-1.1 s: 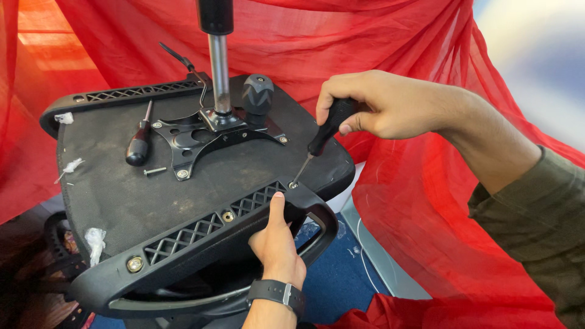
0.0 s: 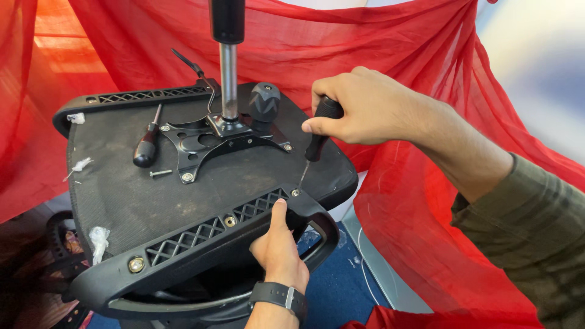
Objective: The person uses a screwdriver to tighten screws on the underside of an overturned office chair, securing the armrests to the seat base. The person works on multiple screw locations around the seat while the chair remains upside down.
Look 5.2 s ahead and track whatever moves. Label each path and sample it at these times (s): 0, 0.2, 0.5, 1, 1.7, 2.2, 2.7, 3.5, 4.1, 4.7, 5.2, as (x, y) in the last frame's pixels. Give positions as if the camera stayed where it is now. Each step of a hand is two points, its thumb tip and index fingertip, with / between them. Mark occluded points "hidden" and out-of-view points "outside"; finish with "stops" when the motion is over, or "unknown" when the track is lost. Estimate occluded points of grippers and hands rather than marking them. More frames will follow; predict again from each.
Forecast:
black ribbed-handle screwdriver: (317, 140) (320, 136) (317, 135) (274, 150) (267, 121) (274, 118) (311, 148) (279, 181) (273, 187) (259, 197) (280, 149)
long silver bolt: (161, 173) (161, 173) (161, 173) (161, 173) (161, 173) (161, 173) (152, 176) (203, 193) (247, 209) stops
left hand: (280, 202)/(287, 206) (280, 200)/(285, 208) (283, 208)/(289, 221) (120, 222)/(32, 231) (133, 230)/(95, 253) (153, 194)/(139, 183) (150, 188)/(144, 175) (240, 187)/(236, 193) (243, 223)/(236, 207) (244, 225)/(235, 210) (250, 217)/(243, 208)
right hand: (311, 129)/(328, 119) (310, 125)/(326, 99) (314, 132)/(321, 107) (271, 144)/(276, 117) (263, 111)/(267, 75) (267, 100)/(270, 64) (280, 133)/(285, 116) (246, 202)/(250, 192) (257, 208)/(253, 204) (239, 221)/(261, 201) (264, 143)/(255, 108)

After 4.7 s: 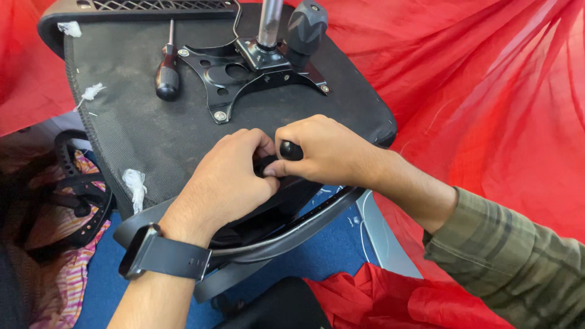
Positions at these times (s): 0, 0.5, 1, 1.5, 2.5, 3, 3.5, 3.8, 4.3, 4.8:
black ribbed-handle screwdriver: (294, 153) (338, 98) (328, 78) (325, 85) (316, 89) (316, 89) (317, 91) (317, 94) (310, 104) (333, 91)
long silver bolt: (282, 163) (281, 164) (280, 166) (279, 168) (276, 172) stops
left hand: (274, 179)/(267, 161) (282, 172)/(275, 161) (280, 173)/(272, 163) (279, 174)/(272, 166) (280, 174)/(272, 167) (282, 176)/(275, 168) (281, 176)/(277, 168) (280, 178)/(276, 168) (282, 181)/(278, 167) (278, 175)/(280, 164)
right hand: (269, 174)/(295, 157) (320, 87)/(318, 39) (322, 45)/outside (311, 56)/(330, 9) (310, 58)/(314, 19) (326, 53)/(317, 20) (318, 53)/(306, 14) (298, 83)/(324, 46) (296, 76)/(309, 49) (333, 84)/(343, 31)

